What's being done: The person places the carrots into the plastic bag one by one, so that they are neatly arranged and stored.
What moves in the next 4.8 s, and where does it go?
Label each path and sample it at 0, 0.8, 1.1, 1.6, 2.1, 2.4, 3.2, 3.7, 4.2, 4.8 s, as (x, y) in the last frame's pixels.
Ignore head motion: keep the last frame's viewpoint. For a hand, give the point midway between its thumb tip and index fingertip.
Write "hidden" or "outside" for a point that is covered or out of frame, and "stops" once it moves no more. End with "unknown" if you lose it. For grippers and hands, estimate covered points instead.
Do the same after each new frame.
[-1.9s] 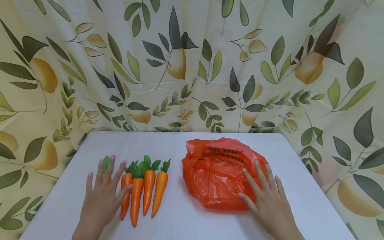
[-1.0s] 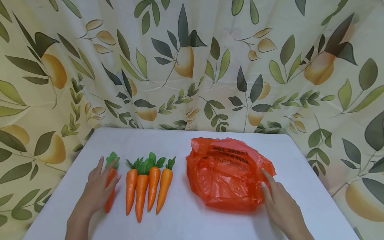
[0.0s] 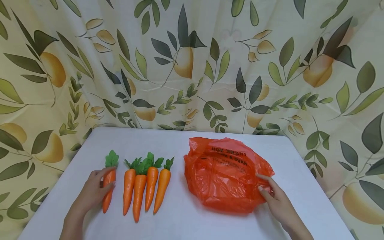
orange carrot with green leaves: (109, 183) (126, 165) (143, 160) (171, 155) (195, 154) (212, 157) (227, 167) (233, 173) (237, 176) (237, 178)
left hand: (123, 176) (139, 160) (155, 157) (183, 151) (207, 149) (223, 152) (240, 160) (245, 166) (248, 171) (248, 174)
right hand: (263, 180) (262, 180) (261, 182) (260, 184) stops

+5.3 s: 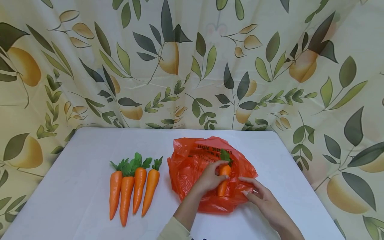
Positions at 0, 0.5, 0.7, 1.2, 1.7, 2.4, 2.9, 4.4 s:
left hand: (235, 169) (233, 164) (230, 162) (216, 156) (196, 158) (141, 169) (119, 177) (125, 183)

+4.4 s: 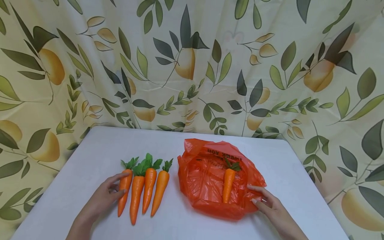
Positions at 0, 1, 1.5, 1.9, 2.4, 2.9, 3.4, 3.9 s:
orange carrot with green leaves: (125, 186) (124, 177) (136, 166) (147, 161) (162, 157) (178, 156) (197, 158) (217, 166)
left hand: (136, 182) (135, 175) (146, 164) (157, 160) (171, 156) (187, 155) (206, 157) (227, 165)

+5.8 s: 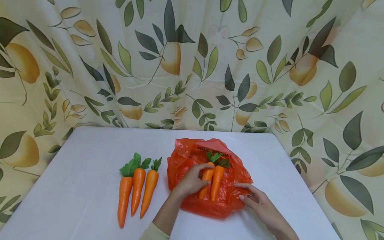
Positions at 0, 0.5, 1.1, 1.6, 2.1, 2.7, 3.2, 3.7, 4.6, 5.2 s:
left hand: (219, 175) (217, 175) (216, 176) (216, 172) (216, 168) (212, 165) (196, 161) (170, 161) (132, 174) (134, 181)

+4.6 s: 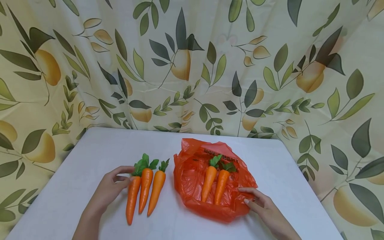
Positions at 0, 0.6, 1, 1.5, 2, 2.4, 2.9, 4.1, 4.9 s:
orange carrot with green leaves: (134, 193) (134, 193) (133, 193) (133, 192) (131, 187) (133, 178) (141, 169) (176, 163) (207, 175)
left hand: (141, 173) (142, 181) (146, 186) (147, 188) (143, 180) (146, 173) (155, 163) (188, 158) (220, 170)

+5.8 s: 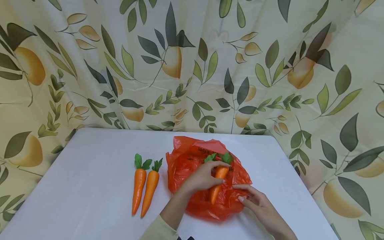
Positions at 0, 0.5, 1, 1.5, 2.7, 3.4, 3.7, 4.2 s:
orange carrot with green leaves: (220, 179) (225, 182) stops
left hand: (234, 174) (239, 175) (237, 176) (237, 176) (218, 169) (171, 170) (156, 171) (145, 173)

